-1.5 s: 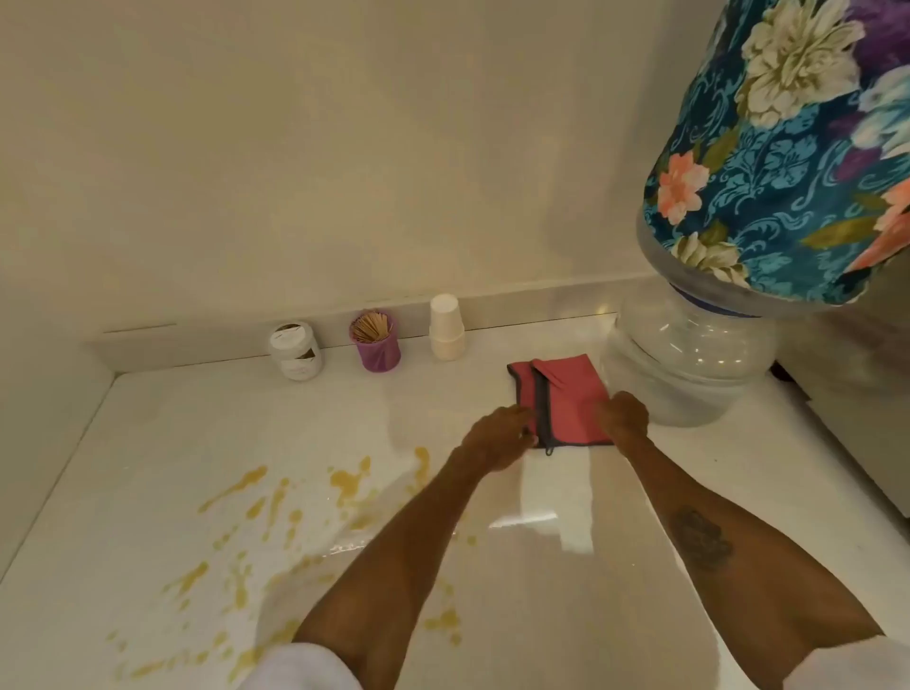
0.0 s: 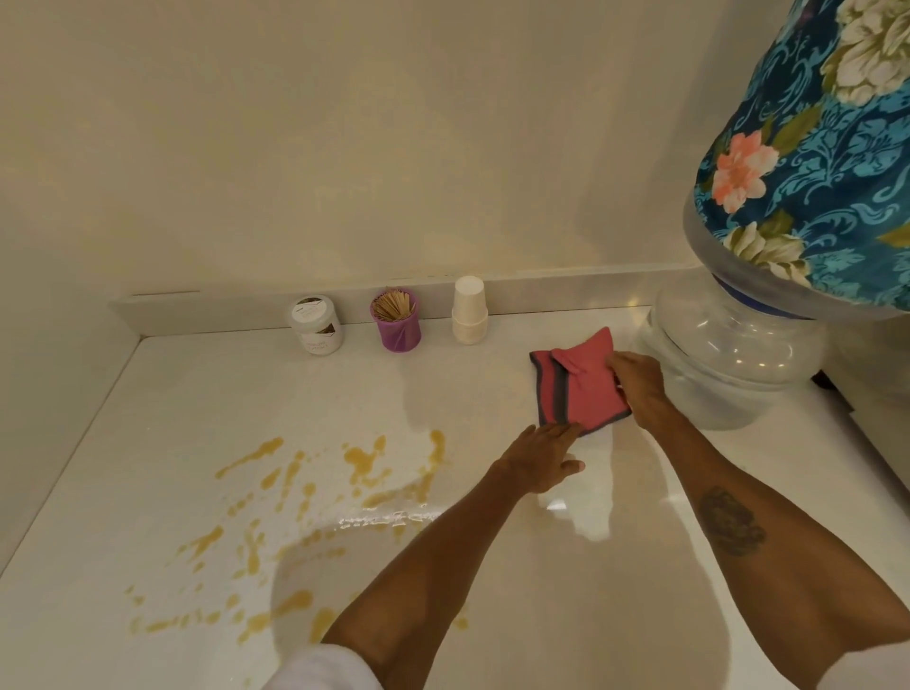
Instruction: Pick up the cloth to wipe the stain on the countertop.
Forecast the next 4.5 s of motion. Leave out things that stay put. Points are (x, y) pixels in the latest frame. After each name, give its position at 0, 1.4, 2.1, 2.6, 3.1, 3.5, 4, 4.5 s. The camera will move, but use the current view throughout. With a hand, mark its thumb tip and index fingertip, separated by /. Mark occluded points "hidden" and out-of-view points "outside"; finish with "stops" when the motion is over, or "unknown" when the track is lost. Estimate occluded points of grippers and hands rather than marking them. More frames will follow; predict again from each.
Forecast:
pink cloth with dark trim: (579, 386) (460, 450) (340, 457) (335, 429) (301, 491) (226, 535) (270, 567) (207, 656)
left hand: (576, 460)/(569, 423) (132, 509)/(129, 480) (135, 510)/(134, 475) stops
right hand: (610, 362)/(603, 368) (444, 429)/(448, 412) (304, 463)/(311, 423) (290, 432)/(301, 398) (265, 507)/(257, 472) (171, 557)/(181, 518) (227, 589)/(212, 557) outside/(146, 645)

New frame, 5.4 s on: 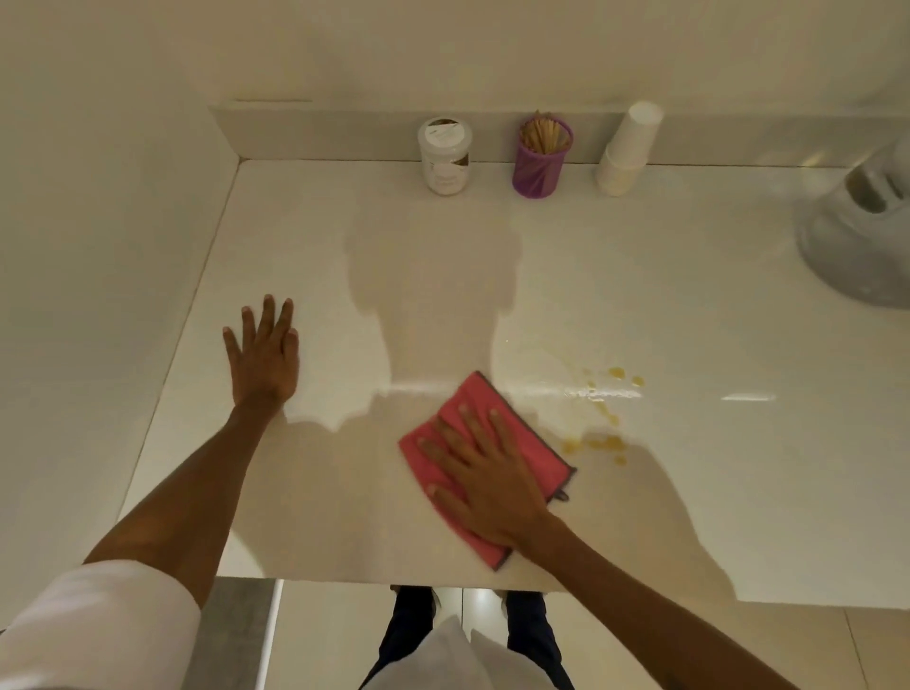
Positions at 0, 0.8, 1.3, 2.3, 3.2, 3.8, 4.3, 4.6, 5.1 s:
pink cloth with dark trim: (485, 468) (536, 430) (555, 339) (586, 406) (644, 321) (648, 378) (544, 273) (447, 379) (618, 280)
right hand: (444, 474)/(439, 429) (498, 420)/(506, 382) (514, 330)/(519, 306) (540, 388)/(560, 354) (588, 305)/(608, 276) (612, 358)/(623, 326) (505, 254)/(523, 230) (412, 384)/(410, 348) (581, 251)/(609, 237)

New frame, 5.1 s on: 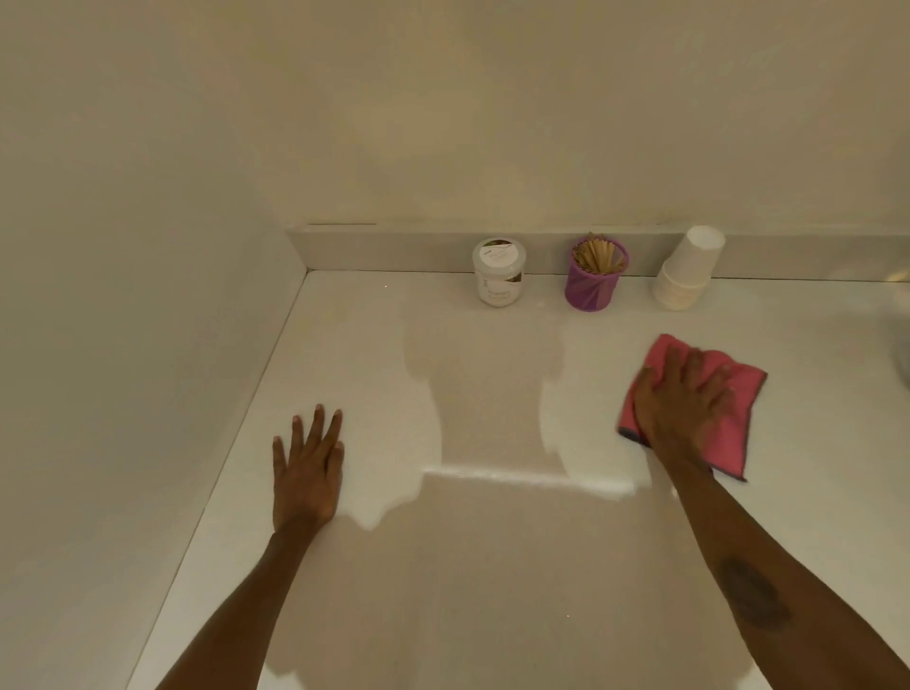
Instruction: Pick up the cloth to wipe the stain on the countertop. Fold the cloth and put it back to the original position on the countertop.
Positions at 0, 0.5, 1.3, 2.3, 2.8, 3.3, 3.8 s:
pink cloth with dark trim: (692, 405) (458, 404) (437, 617) (433, 623) (430, 620) (446, 530) (554, 438)
left hand: (333, 446)/(330, 412) (334, 447)/(330, 412) (338, 455)/(334, 422) (350, 484)/(370, 478) (372, 478)/(392, 485) (352, 430)/(406, 439) (495, 417)/(503, 407)
right hand: (649, 373)/(679, 357) (411, 404)/(417, 369) (390, 669)/(369, 618) (394, 657)/(401, 649) (368, 647)/(401, 653) (443, 461)/(435, 460) (597, 379)/(592, 386)

